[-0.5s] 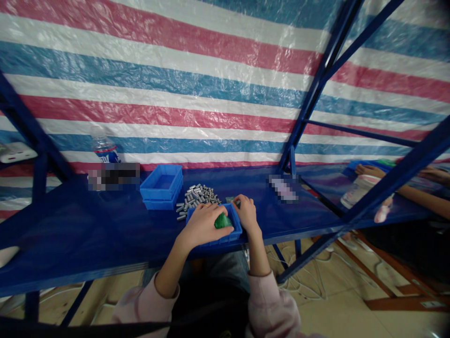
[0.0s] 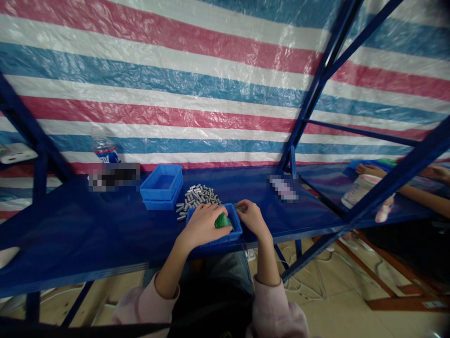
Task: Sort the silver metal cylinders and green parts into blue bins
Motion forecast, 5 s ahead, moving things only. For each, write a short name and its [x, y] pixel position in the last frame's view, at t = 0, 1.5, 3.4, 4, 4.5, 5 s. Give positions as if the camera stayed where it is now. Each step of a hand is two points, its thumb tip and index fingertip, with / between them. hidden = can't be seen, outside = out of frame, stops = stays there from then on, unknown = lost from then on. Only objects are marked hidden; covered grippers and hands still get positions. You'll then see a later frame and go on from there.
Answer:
blue bin of green parts: [217, 226] [216, 229] [233, 226] [232, 226] [236, 226] [247, 227]
left hand: [230, 228]/[228, 219] [229, 227]/[227, 218] [104, 179]/[95, 189] unknown
right hand: [237, 211]/[237, 207] [230, 213]/[231, 218] [250, 216]/[252, 216] [250, 216]/[252, 216] [252, 217]/[255, 212] [268, 216]/[270, 211]

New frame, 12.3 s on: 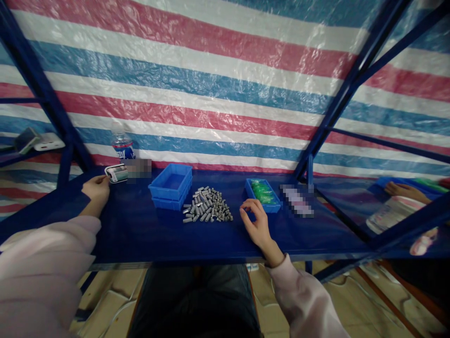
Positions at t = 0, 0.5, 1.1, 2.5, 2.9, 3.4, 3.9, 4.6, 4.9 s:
blue plastic bin: [171, 181] [171, 181] [171, 182] [219, 241] stops
left hand: [113, 174]/[106, 183] [140, 170]/[139, 168] [177, 188]/[166, 187] [200, 265]/[202, 224] [200, 267]/[204, 222] stops
right hand: [243, 209]/[241, 210] [236, 214]/[235, 211] [232, 220]/[232, 210] [237, 220]/[233, 212] stops

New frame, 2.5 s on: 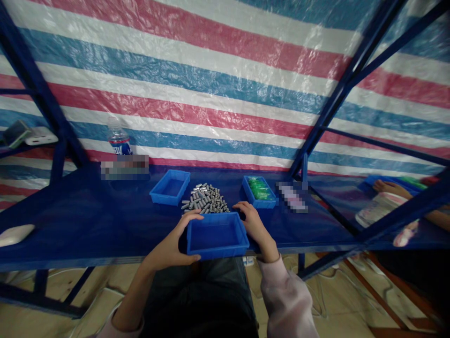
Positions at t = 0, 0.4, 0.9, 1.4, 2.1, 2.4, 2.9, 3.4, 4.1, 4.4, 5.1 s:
left hand: [200, 257]/[201, 219] [199, 260]/[203, 217] [200, 260]/[203, 217] [200, 259]/[203, 215] [200, 258]/[203, 215] [201, 259]/[203, 215] [201, 258]/[203, 215] [201, 258]/[204, 215] [200, 260]/[204, 216] [199, 262]/[203, 216] [198, 268]/[204, 217]

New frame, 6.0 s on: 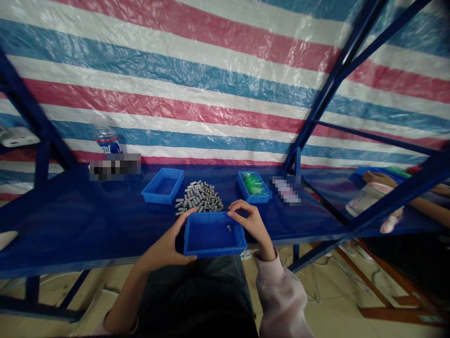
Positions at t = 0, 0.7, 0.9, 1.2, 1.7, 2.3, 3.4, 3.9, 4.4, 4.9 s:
blue plastic bin: [214, 234] [216, 233] [215, 231] [213, 232] [213, 235] [213, 234] [213, 235] [208, 244] stops
silver metal cylinder: [229, 228] [226, 241] [226, 243] [224, 242] [225, 242] [225, 246] stops
silver metal cylinder: hidden hidden hidden hidden hidden [223, 206] [221, 226] [218, 233] stops
left hand: [196, 256]/[194, 209] [197, 255]/[194, 208] [197, 254]/[193, 208] [195, 257]/[194, 210] [193, 259]/[194, 212] [193, 258]/[194, 212] [193, 259]/[195, 212] [185, 272]/[194, 217] [186, 273]/[194, 217] [187, 268]/[193, 215]
right hand: [228, 213]/[230, 214] [229, 213]/[229, 212] [230, 204]/[227, 200] [223, 206]/[223, 201] [222, 209]/[223, 207] [221, 207]/[223, 207] [222, 211]/[220, 210] [222, 208]/[218, 203] [221, 210]/[218, 209] [225, 209]/[223, 206]

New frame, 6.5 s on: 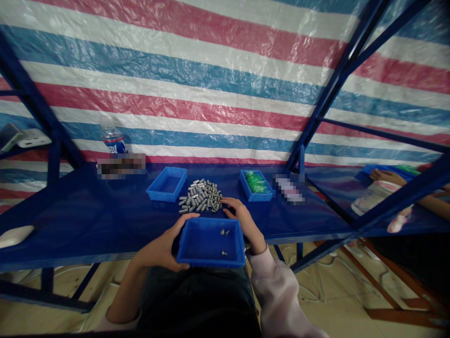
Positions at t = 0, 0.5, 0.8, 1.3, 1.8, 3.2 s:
blue plastic bin: [211, 242] [211, 242] [213, 240] [216, 234] [225, 229] [252, 215]
silver metal cylinder: [224, 253] [225, 252] [227, 246] [229, 238] hidden hidden
silver metal cylinder: hidden [229, 203] [232, 199] [228, 224] hidden hidden
left hand: [187, 267]/[196, 216] [188, 267]/[196, 215] [190, 265]/[197, 214] [196, 260]/[197, 212] [203, 253]/[196, 206] [218, 213]/[225, 212]
right hand: [225, 209]/[218, 201] [230, 206]/[227, 200] [232, 201]/[232, 195] [230, 221]/[225, 207] [242, 247]/[243, 201] [266, 224]/[267, 199]

